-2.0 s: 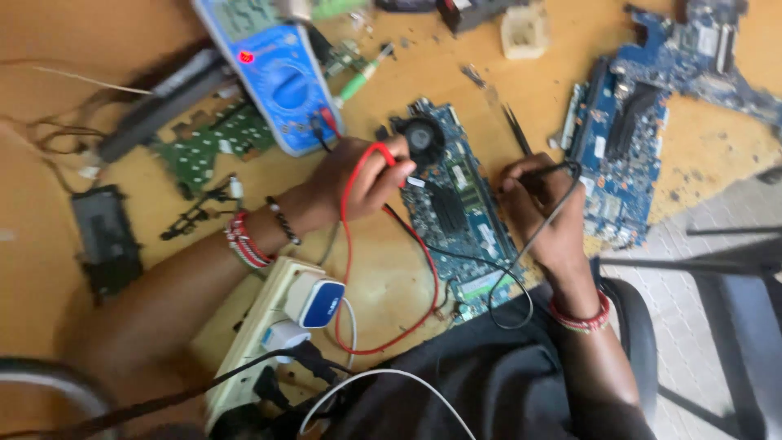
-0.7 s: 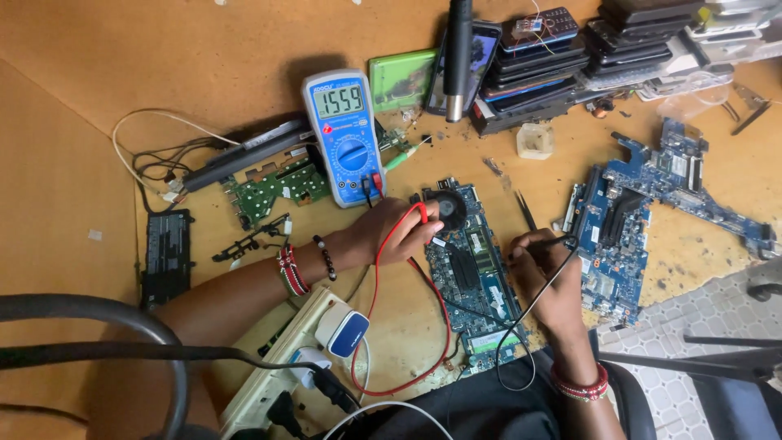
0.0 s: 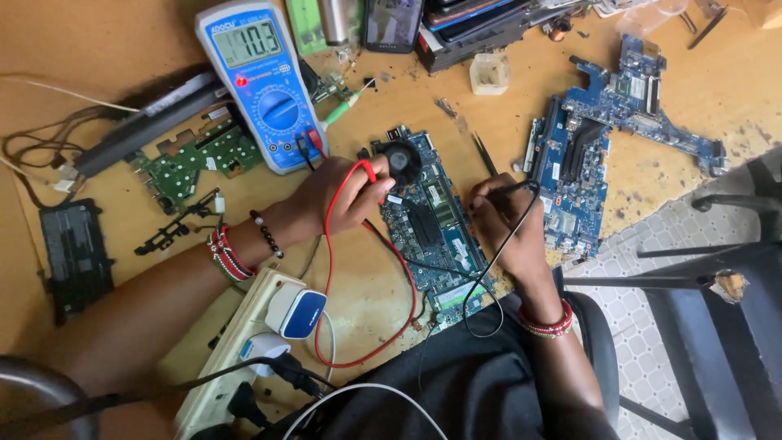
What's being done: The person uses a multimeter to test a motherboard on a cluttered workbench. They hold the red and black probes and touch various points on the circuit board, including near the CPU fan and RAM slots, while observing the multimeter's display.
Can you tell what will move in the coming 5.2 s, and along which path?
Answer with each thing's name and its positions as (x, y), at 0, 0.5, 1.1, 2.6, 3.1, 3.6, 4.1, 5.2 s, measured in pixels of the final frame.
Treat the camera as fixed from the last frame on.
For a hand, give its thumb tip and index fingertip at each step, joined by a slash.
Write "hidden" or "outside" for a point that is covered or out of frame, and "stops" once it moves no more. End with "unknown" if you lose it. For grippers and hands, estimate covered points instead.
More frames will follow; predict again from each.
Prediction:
black multimeter probe: (500, 192) (501, 194) (499, 196) (502, 194) (502, 194) (497, 199) (498, 201) (504, 239)
right hand: (472, 201)/(468, 204) (474, 203)/(470, 203) (472, 205)/(470, 202) (475, 202)/(472, 202) (476, 201)/(473, 200) (472, 206)/(469, 206) (472, 206)/(470, 205) (481, 238)/(489, 233)

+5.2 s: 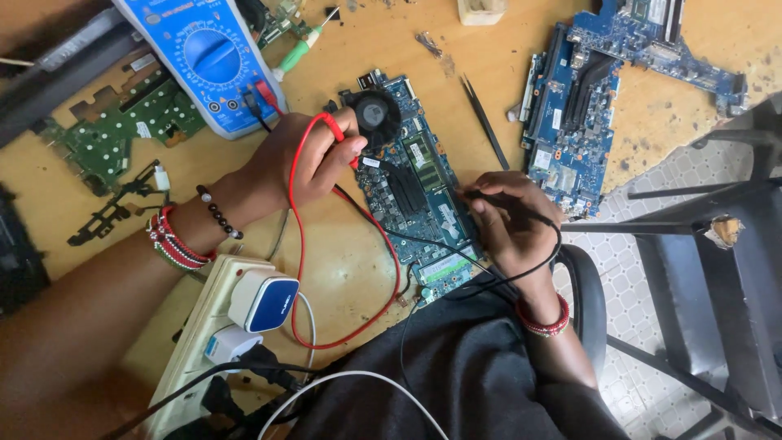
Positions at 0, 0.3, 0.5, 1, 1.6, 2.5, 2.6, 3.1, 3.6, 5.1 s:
black multimeter probe: (499, 200) (520, 189) (520, 195) (518, 195) (516, 197) (514, 199) (514, 199) (463, 233) (449, 238) (436, 241)
right hand: (472, 200)/(481, 193) (486, 193)/(489, 191) (488, 196)/(489, 193) (483, 199)/(487, 199) (485, 200)/(485, 199) (484, 204)/(483, 201) (485, 204)/(484, 200) (437, 238)/(441, 239) (420, 234)/(423, 235) (404, 236)/(402, 232)

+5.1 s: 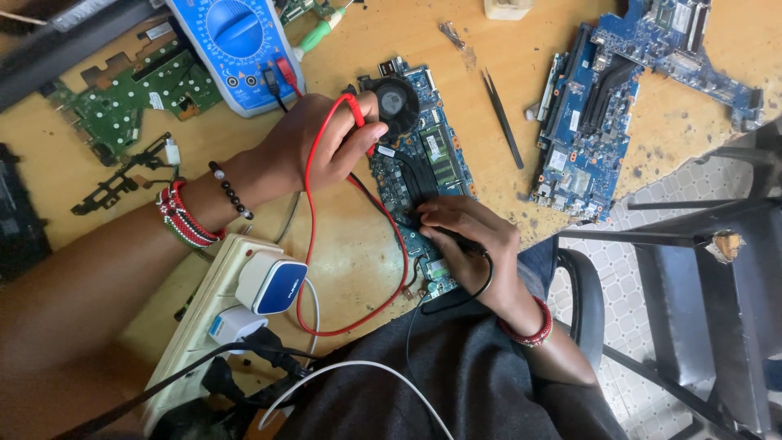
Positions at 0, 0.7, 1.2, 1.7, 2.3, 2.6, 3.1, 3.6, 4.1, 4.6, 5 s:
black multimeter probe: (448, 233) (449, 233) (450, 234) (451, 234) (453, 236) (447, 250) (476, 254) (449, 249) (444, 288) (482, 321) (459, 282)
right hand: (416, 226)/(414, 222) (414, 223)/(412, 226) (414, 217)/(413, 222) (416, 224)/(416, 226) (419, 224)/(416, 225) (417, 241)/(410, 239) (461, 236)/(439, 232) (426, 238)/(432, 235) (410, 270)/(407, 270) (447, 297)/(427, 294) (425, 300)/(418, 288)

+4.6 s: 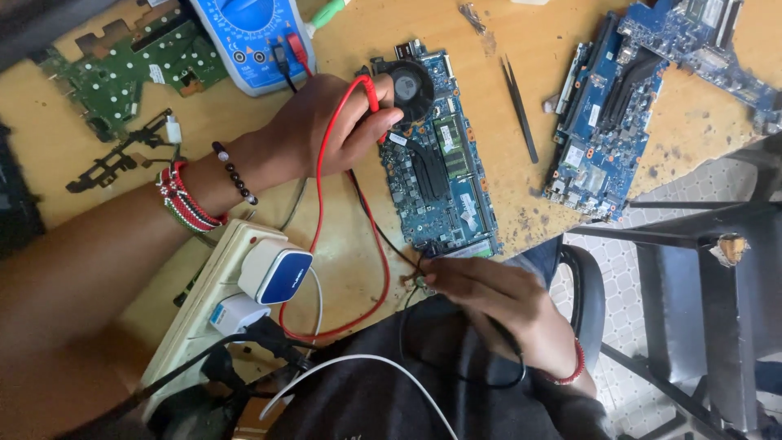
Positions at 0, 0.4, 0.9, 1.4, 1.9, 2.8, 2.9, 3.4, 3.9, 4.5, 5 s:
black multimeter probe: (491, 321) (467, 280) (460, 284) (518, 283) (506, 282) (460, 288) (460, 288) (464, 298) (506, 229) (460, 229) (459, 231)
right hand: (455, 295)/(435, 291) (431, 296)/(424, 283) (422, 302)/(424, 294) (477, 267)/(477, 250) (455, 274)/(463, 263) (436, 286)/(418, 280) (434, 285)/(416, 282) (429, 296)/(421, 287) (483, 215)/(475, 208) (432, 226)/(437, 222) (433, 227)/(438, 224)

